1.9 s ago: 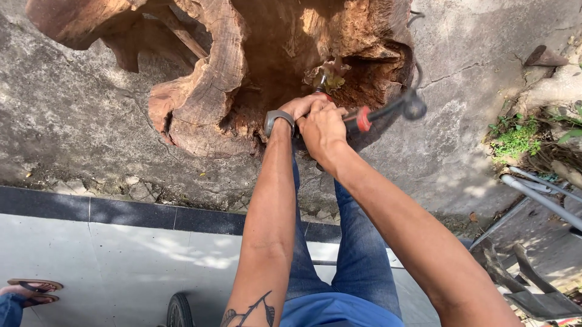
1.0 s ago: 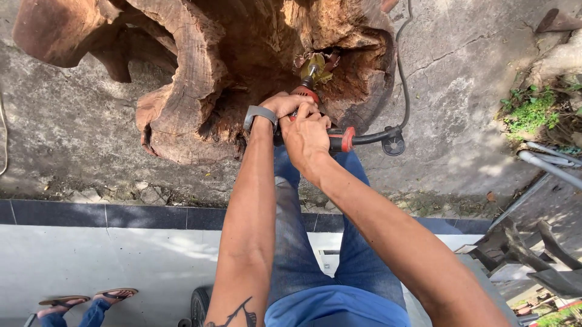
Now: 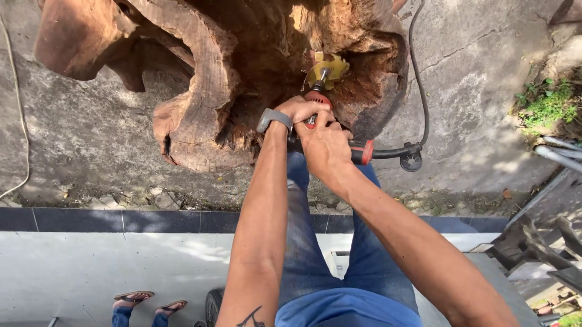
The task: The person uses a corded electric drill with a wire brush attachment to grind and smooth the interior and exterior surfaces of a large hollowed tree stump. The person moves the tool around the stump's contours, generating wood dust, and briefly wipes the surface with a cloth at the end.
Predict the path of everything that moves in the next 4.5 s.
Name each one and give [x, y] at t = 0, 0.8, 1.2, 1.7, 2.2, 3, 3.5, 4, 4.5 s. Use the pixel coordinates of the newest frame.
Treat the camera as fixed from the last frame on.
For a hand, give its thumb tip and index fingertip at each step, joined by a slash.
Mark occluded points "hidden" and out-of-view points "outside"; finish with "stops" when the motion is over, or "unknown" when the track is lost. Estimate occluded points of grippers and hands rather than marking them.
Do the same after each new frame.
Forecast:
red corded electric drill: [318, 113] [317, 112] [317, 110] [314, 112] [306, 112] [320, 163] [321, 194] [347, 89] [385, 72]
sandpaper flap wheel attachment: [326, 69] [326, 70] [327, 74] [322, 71] [309, 65] [281, 74] [262, 101] [297, 31] [304, 25]
left hand: [341, 110]/[313, 112] [340, 112]/[315, 113] [343, 112]/[313, 108] [341, 114]/[308, 110] [335, 114]/[304, 109] [300, 156]/[296, 139] [316, 192]/[326, 166] [340, 71]/[342, 71] [396, 46]/[361, 62]
right hand: [317, 146]/[304, 117] [316, 142]/[303, 123] [311, 140]/[304, 122] [309, 139]/[300, 122] [307, 142]/[294, 124] [343, 204]/[331, 170] [347, 231]/[348, 192] [373, 144]/[374, 87] [403, 127]/[405, 80]

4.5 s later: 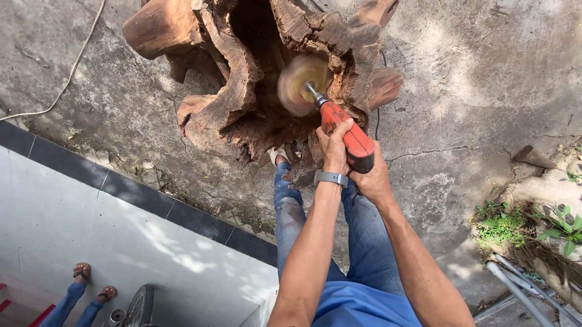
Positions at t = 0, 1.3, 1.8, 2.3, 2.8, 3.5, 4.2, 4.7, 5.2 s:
red corded electric drill: [346, 133] [370, 145] [373, 150] [380, 152] [383, 146] [316, 121] [286, 94] [274, 72] [297, 64]
sandpaper flap wheel attachment: [306, 84] [338, 84] [336, 91] [332, 96] [332, 96] [283, 87] [281, 42] [265, 21] [254, 7]
left hand: [354, 118]/[335, 121] [386, 143]/[359, 134] [390, 145]/[361, 138] [402, 150]/[369, 143] [401, 140]/[371, 138] [323, 103]/[305, 112] [288, 83]/[282, 86] [264, 64]/[275, 66] [285, 101]/[290, 96]
right hand: [348, 174]/[358, 143] [362, 186]/[379, 156] [371, 191]/[384, 160] [372, 193]/[385, 165] [385, 188]/[395, 155] [310, 153]/[320, 131] [278, 127]/[302, 96] [278, 109]/[286, 67] [295, 105]/[311, 66]

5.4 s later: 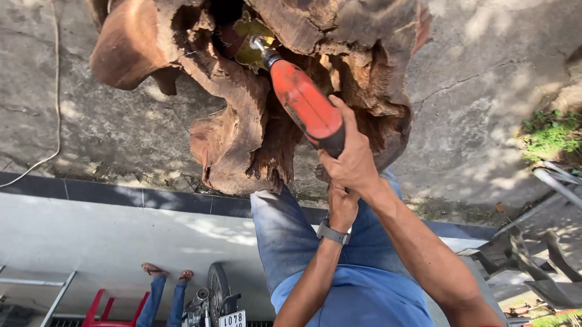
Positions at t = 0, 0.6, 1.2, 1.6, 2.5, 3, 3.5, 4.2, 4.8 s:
red corded electric drill: [306, 104] [277, 106] [269, 86] [267, 77] [266, 73] [269, 83] [271, 98] [279, 103] [278, 125]
sandpaper flap wheel attachment: [247, 40] [250, 41] hidden hidden hidden hidden [223, 39] [237, 49] [232, 64]
left hand: [360, 184]/[351, 167] [473, 129]/[461, 86] [245, 97]/[265, 68] [249, 80]/[265, 54] [243, 95]/[277, 64] [265, 100]/[275, 73] [271, 108]/[274, 84] [268, 85]/[274, 68] [262, 107]/[273, 88]
right hand: [321, 154]/[332, 101] [309, 152]/[291, 100] [294, 118]/[276, 75] [292, 109]/[277, 66] [293, 98]/[278, 59] [292, 112]/[283, 78] [300, 132]/[287, 99] [320, 145]/[294, 101] [320, 171]/[292, 121]

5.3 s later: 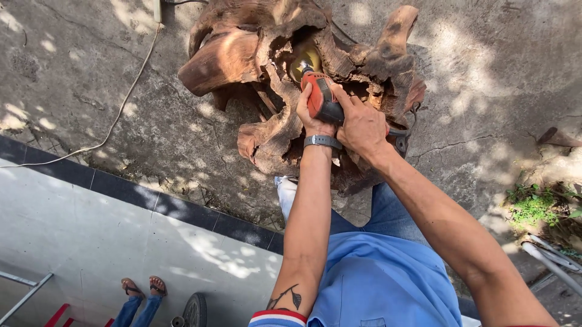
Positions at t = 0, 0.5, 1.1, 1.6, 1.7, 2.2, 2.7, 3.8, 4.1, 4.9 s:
red corded electric drill: [320, 96] [324, 100] [323, 96] [324, 88] [328, 90] [328, 94] [336, 109] [533, 225] outside [515, 290]
sandpaper flap wheel attachment: [304, 62] [300, 66] [289, 76] [294, 72] [291, 72] [290, 75] [293, 77] [468, 124] outside [456, 259]
left hand: [308, 82]/[317, 76] [314, 87]/[319, 79] [319, 78]/[328, 74] [319, 72]/[327, 70] [324, 74]/[332, 71] [327, 74]/[333, 73] [315, 85]/[330, 83] [567, 192]/[557, 203] outside [488, 254]/[478, 267]
right hand: [345, 126]/[334, 87] [347, 130]/[332, 88] [339, 123]/[323, 90] [328, 117]/[325, 80] [341, 120]/[329, 83] [337, 130]/[332, 90] [340, 152]/[339, 104] [477, 241]/[502, 207] [567, 319]/outside unknown

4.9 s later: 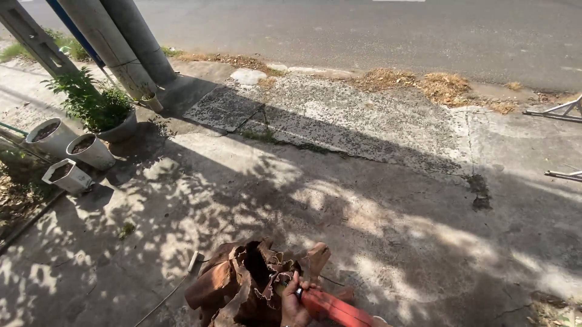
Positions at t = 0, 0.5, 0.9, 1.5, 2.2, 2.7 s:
red corded electric drill: [335, 309] [412, 245] [417, 252] [418, 244] outside outside
sandpaper flap wheel attachment: [285, 277] [331, 214] [338, 222] [314, 231] outside outside
left hand: [298, 273]/[300, 285] [355, 207]/[355, 214] [339, 209]/[355, 220] [324, 228]/[326, 248] outside outside

